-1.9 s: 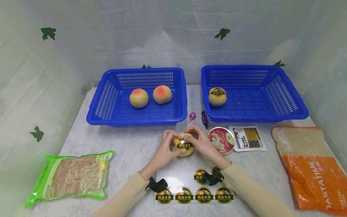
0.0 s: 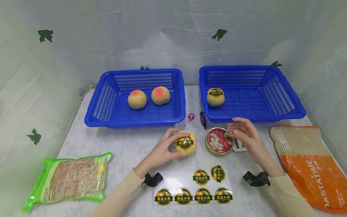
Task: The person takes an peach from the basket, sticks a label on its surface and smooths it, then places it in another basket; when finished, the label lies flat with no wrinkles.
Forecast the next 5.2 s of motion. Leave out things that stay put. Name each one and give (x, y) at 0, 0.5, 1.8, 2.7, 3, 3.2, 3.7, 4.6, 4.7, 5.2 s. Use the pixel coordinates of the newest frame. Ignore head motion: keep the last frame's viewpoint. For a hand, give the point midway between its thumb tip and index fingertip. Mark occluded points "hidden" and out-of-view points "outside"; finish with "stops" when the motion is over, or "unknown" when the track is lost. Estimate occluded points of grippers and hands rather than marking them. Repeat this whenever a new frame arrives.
peach with black and gold label: (185, 143) (204, 118) (227, 100) (220, 107) stops
left hand: (183, 144) (200, 118) (227, 99) (218, 109) (216, 97) (207, 92) (162, 85) (122, 118) (120, 119) (129, 119)
right hand: (229, 126) (252, 120) (252, 120) (251, 120) (251, 120) (251, 121) (251, 121) (191, 94) (182, 89) (158, 79)

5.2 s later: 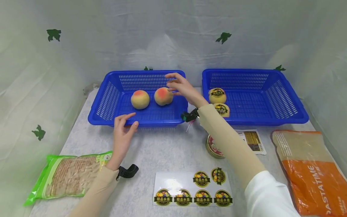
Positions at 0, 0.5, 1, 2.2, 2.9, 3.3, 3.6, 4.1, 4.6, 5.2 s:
yellow-pink peach: (163, 96) (163, 97) (163, 96) (155, 86) (187, 117) (188, 141) (185, 147) (183, 150) (183, 148) (176, 150)
left hand: (131, 118) (132, 120) (132, 120) (133, 120) (132, 119) (133, 119) (154, 130) (177, 151) (179, 148) (174, 149)
right hand: (162, 80) (155, 88) (156, 89) (156, 79) (191, 110) (192, 132) (189, 139) (186, 143) (191, 150) (198, 155)

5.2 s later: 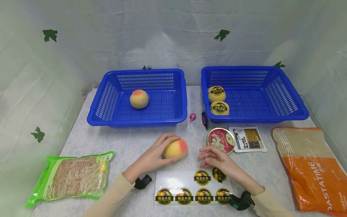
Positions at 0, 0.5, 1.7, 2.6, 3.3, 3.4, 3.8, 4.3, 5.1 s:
round black and gold sticker: (219, 174) (219, 174) (219, 174) (219, 174) (219, 175) (219, 175) (218, 180) (206, 172) (185, 154)
left hand: (174, 149) (175, 151) (187, 195) (186, 194) (187, 194) (187, 194) (187, 193) (186, 191) (173, 159)
right hand: (198, 154) (197, 157) (200, 168) (199, 175) (210, 175) (210, 176) (208, 175) (201, 165) (180, 146)

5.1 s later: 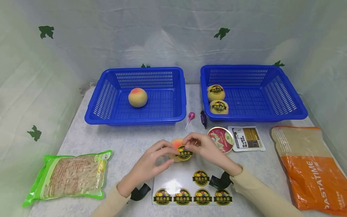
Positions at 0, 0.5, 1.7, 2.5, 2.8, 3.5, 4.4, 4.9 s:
left hand: (172, 158) (173, 150) (171, 150) (172, 149) (172, 148) (173, 146) (177, 149) (177, 152)
right hand: (179, 145) (176, 142) (179, 148) (181, 143) (181, 142) (181, 149) (184, 146) (206, 141)

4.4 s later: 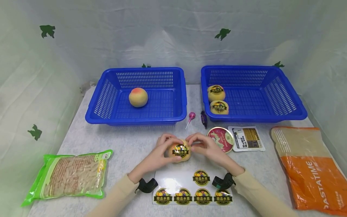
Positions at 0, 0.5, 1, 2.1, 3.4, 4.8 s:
yellow-pink peach: (179, 151) (180, 151) (203, 125) (241, 101) (240, 109) (239, 108)
round black and gold sticker: (181, 151) (180, 151) (203, 123) (245, 97) (244, 108) (243, 108)
left hand: (177, 149) (178, 152) (200, 125) (240, 99) (241, 103) (124, 120)
right hand: (185, 146) (206, 141) (244, 125) (249, 119) (250, 120) (192, 100)

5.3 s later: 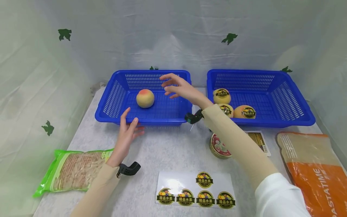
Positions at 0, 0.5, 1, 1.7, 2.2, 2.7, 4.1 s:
yellow-pink peach: (145, 98) (145, 98) (145, 101) (143, 108) (142, 112) (148, 98) (196, 130)
left hand: (128, 114) (130, 115) (130, 115) (130, 116) (130, 117) (131, 118) (134, 119)
right hand: (158, 83) (138, 85) (138, 96) (136, 105) (134, 110) (142, 91) (195, 121)

